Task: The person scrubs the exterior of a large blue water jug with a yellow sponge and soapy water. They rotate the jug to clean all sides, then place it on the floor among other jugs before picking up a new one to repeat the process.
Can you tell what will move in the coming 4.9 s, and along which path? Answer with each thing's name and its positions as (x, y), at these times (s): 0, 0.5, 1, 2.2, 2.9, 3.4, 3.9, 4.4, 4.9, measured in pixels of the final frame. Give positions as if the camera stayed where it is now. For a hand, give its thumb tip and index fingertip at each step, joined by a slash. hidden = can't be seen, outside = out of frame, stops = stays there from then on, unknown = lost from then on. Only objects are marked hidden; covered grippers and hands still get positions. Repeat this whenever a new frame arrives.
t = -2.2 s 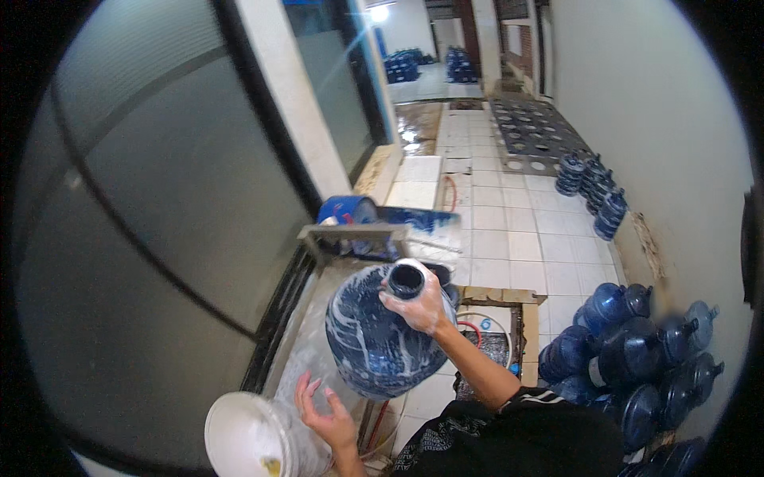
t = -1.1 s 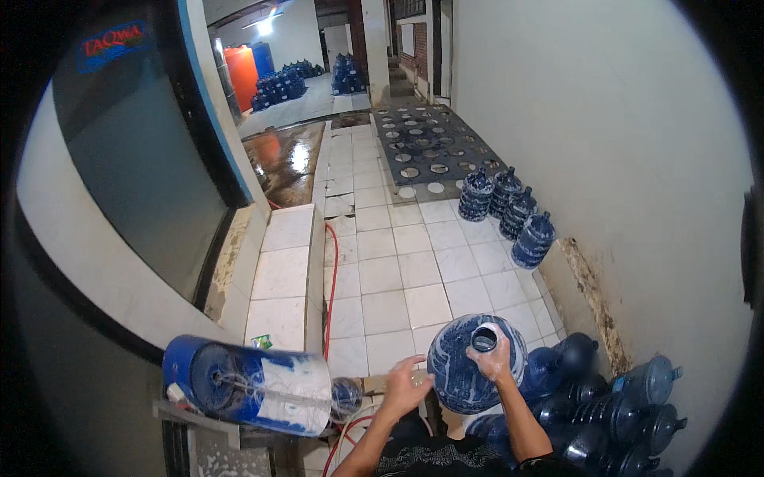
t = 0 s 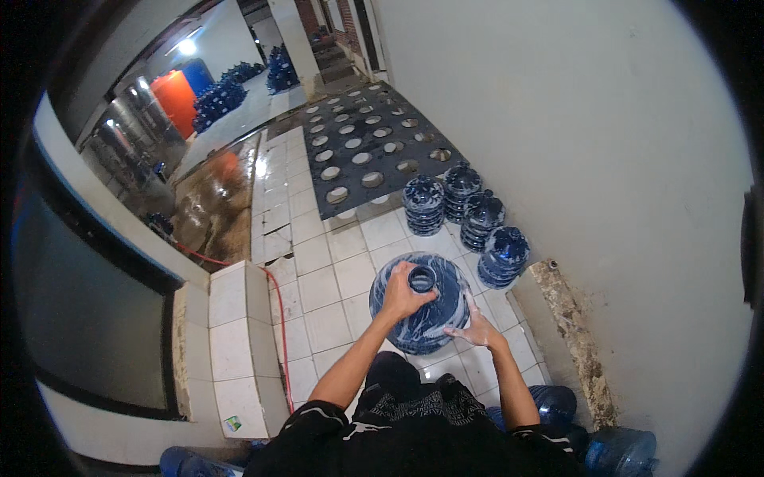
soapy blue water jug: (420, 303) (445, 216) (444, 214) (460, 216) hidden hidden hidden hidden hidden
blue water jug with label: (502, 429) (502, 429) (502, 429) (502, 429) (502, 429) (500, 431) (481, 453) outside outside
left hand: (434, 293)/(420, 271) (455, 228)/(447, 211) (447, 236)/(443, 223) (491, 268)/(496, 251) (505, 432)/(521, 437) (496, 434)/(512, 438) (480, 465)/(489, 469) outside outside
right hand: (445, 333)/(469, 289) (466, 267)/(488, 248) (503, 312)/(524, 308) (474, 385)/(476, 400) (438, 476)/outside (402, 476)/outside (384, 466)/(383, 470) outside outside

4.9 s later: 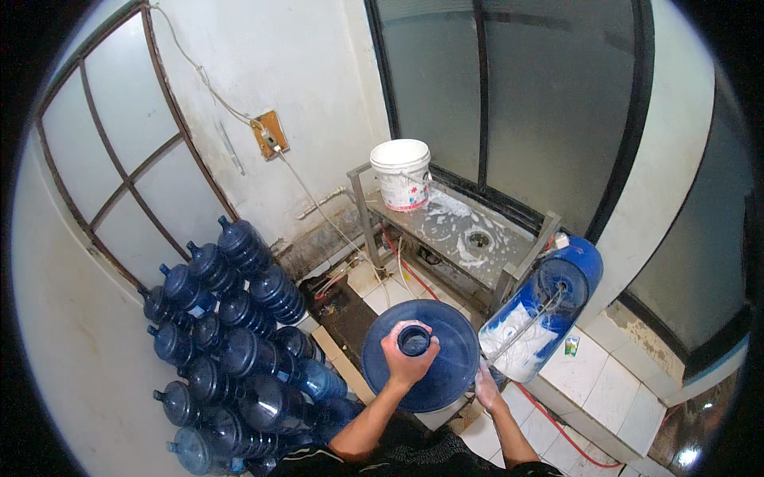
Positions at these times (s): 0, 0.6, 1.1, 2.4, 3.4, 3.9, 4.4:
blue water jug with label: (421, 354) (424, 237) (449, 195) (461, 184) stops
yellow sponge: hidden hidden (390, 145) (407, 181) hidden hidden hidden
white plastic bucket: (401, 173) (401, 173) (401, 173) (418, 173) stops
left hand: (434, 338)/(425, 331) (423, 201)/(418, 196) (452, 150)/(448, 146) (401, 165)/(396, 154) (395, 163)/(394, 152) stops
right hand: (477, 370)/(474, 353) (461, 245)/(466, 238) (477, 197)/(485, 200) (405, 181)/(407, 181) unknown

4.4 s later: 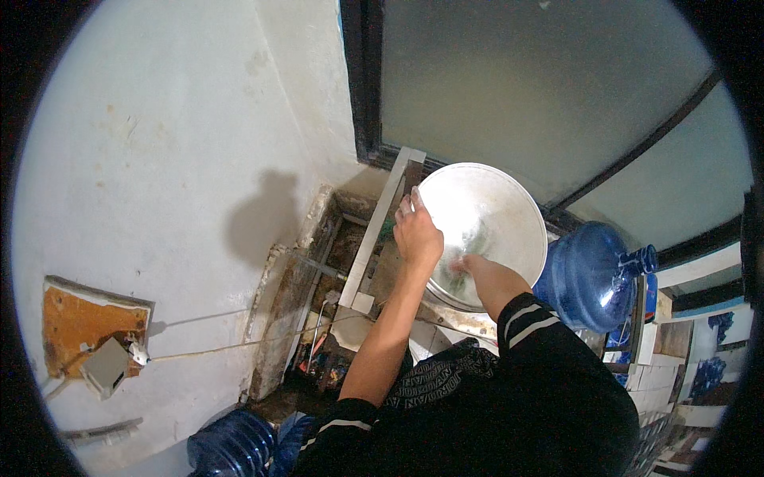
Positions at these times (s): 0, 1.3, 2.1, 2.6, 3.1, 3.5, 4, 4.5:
yellow sponge: hidden (668, 286) (654, 279) (641, 292) (626, 305) (634, 272) (638, 234) (646, 273)
left hand: (428, 223)/(412, 189) (630, 253)/(625, 241) (632, 254)/(626, 244) (636, 274)/(620, 242) (638, 276)/(628, 252) (637, 267)/(633, 237) (631, 263)/(634, 219) (620, 257)/(616, 245)
right hand: (446, 257)/(448, 266) (638, 267)/(642, 260) (624, 279)/(631, 262) (567, 214)/(567, 213) (610, 289)/(605, 293) (607, 226)/(603, 213) (619, 234)/(613, 218) (630, 276)/(625, 260)

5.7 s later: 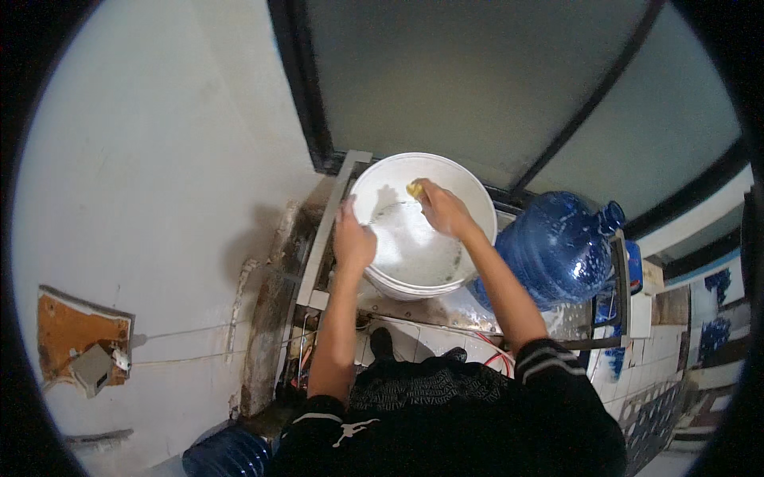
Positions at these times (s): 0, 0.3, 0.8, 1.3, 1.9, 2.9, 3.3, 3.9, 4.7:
blue water jug with label: (555, 250) (555, 250) (555, 250) (555, 250) (567, 269) (538, 268) (533, 277) (508, 274) (491, 275)
yellow sponge: (415, 190) (403, 197) (386, 208) (659, 165) (612, 279) (595, 296) (588, 276) (586, 311) (579, 299)
white plastic bucket: (421, 224) (429, 226) (427, 224) (438, 228) stops
left hand: (367, 226)/(352, 198) (373, 234)/(364, 204) (372, 229)/(362, 200) (566, 224)/(561, 185) (591, 192)/(590, 188) (514, 191)/(514, 193) (519, 194)/(518, 196) (490, 183)/(490, 188) (493, 175)/(493, 182)
right hand: (423, 199)/(420, 186) (414, 238)/(421, 247) (398, 181)/(388, 188) (671, 185)/(665, 165) (621, 283)/(614, 272) (589, 296)/(596, 287) (589, 275)/(586, 279) (589, 307)/(583, 304) (577, 302)/(574, 293)

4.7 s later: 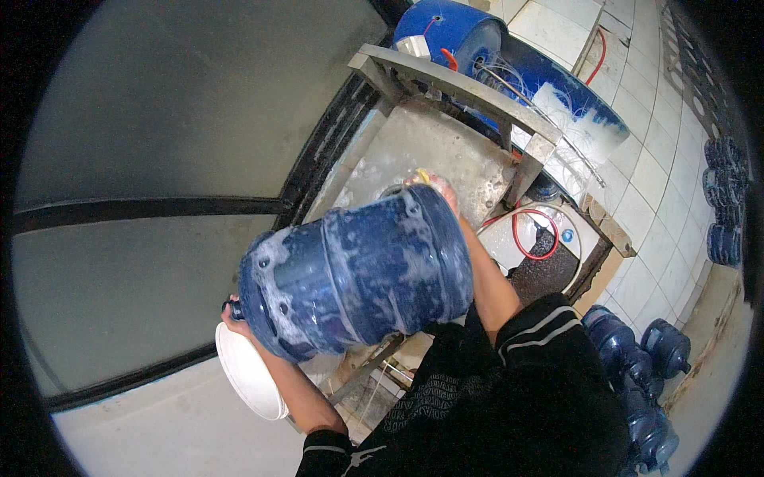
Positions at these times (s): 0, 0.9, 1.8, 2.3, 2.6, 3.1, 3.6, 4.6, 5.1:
blue water jug with label: (355, 274) (358, 265) (359, 256) (361, 262) (355, 246) (352, 242) (367, 243) (373, 232) (375, 240)
yellow sponge: (423, 179) (392, 195) (361, 235) (262, 232) (274, 320) (254, 286) (323, 196) (464, 232) (488, 231)
left hand: (227, 304)/(236, 301) (218, 298)/(223, 290) (234, 301)/(237, 298) (245, 305)/(244, 299) (244, 296)/(247, 296) (245, 295)/(249, 295) (257, 302)/(263, 302) (267, 305)/(273, 303) (268, 309)/(275, 302)
right hand: (426, 184)/(408, 187) (395, 202)/(395, 186) (357, 270)/(351, 247) (260, 236)/(263, 224) (304, 344)/(281, 338) (275, 318)/(266, 303) (327, 207)/(343, 189) (456, 226)/(475, 207) (479, 222)/(474, 209)

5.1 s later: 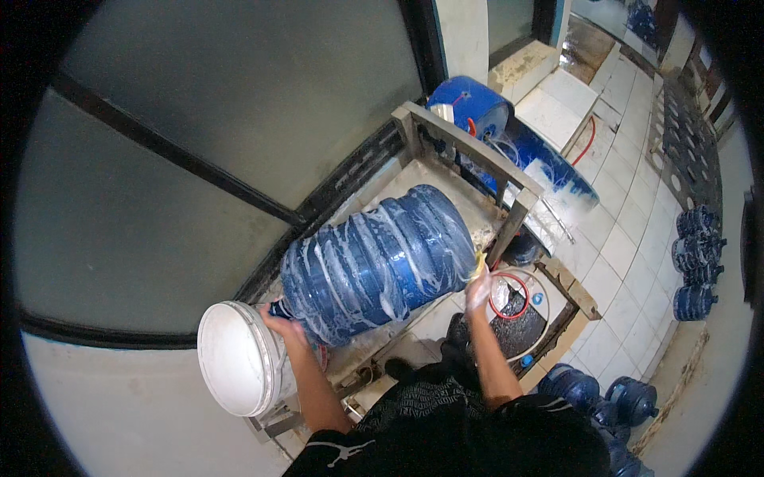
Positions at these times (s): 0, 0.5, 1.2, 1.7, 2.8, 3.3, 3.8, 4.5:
blue water jug with label: (375, 266) (389, 281) (378, 279) (383, 283) (372, 265) stops
yellow sponge: (480, 266) hidden hidden (419, 225) (302, 255) (330, 290) (397, 223) (475, 271)
left hand: (265, 302)/(273, 298) (280, 301)/(291, 289) (269, 311)/(278, 303) (255, 293)/(255, 285) (264, 276)/(268, 275) (266, 269)/(270, 269) (257, 274)/(262, 275) (257, 290)/(262, 289)
right hand: (474, 256)/(470, 248) (464, 230)/(453, 230) (462, 260)/(451, 259) (424, 220)/(427, 219) (313, 295)/(296, 286) (336, 312)/(330, 282) (396, 231)/(409, 211) (476, 263)/(475, 252)

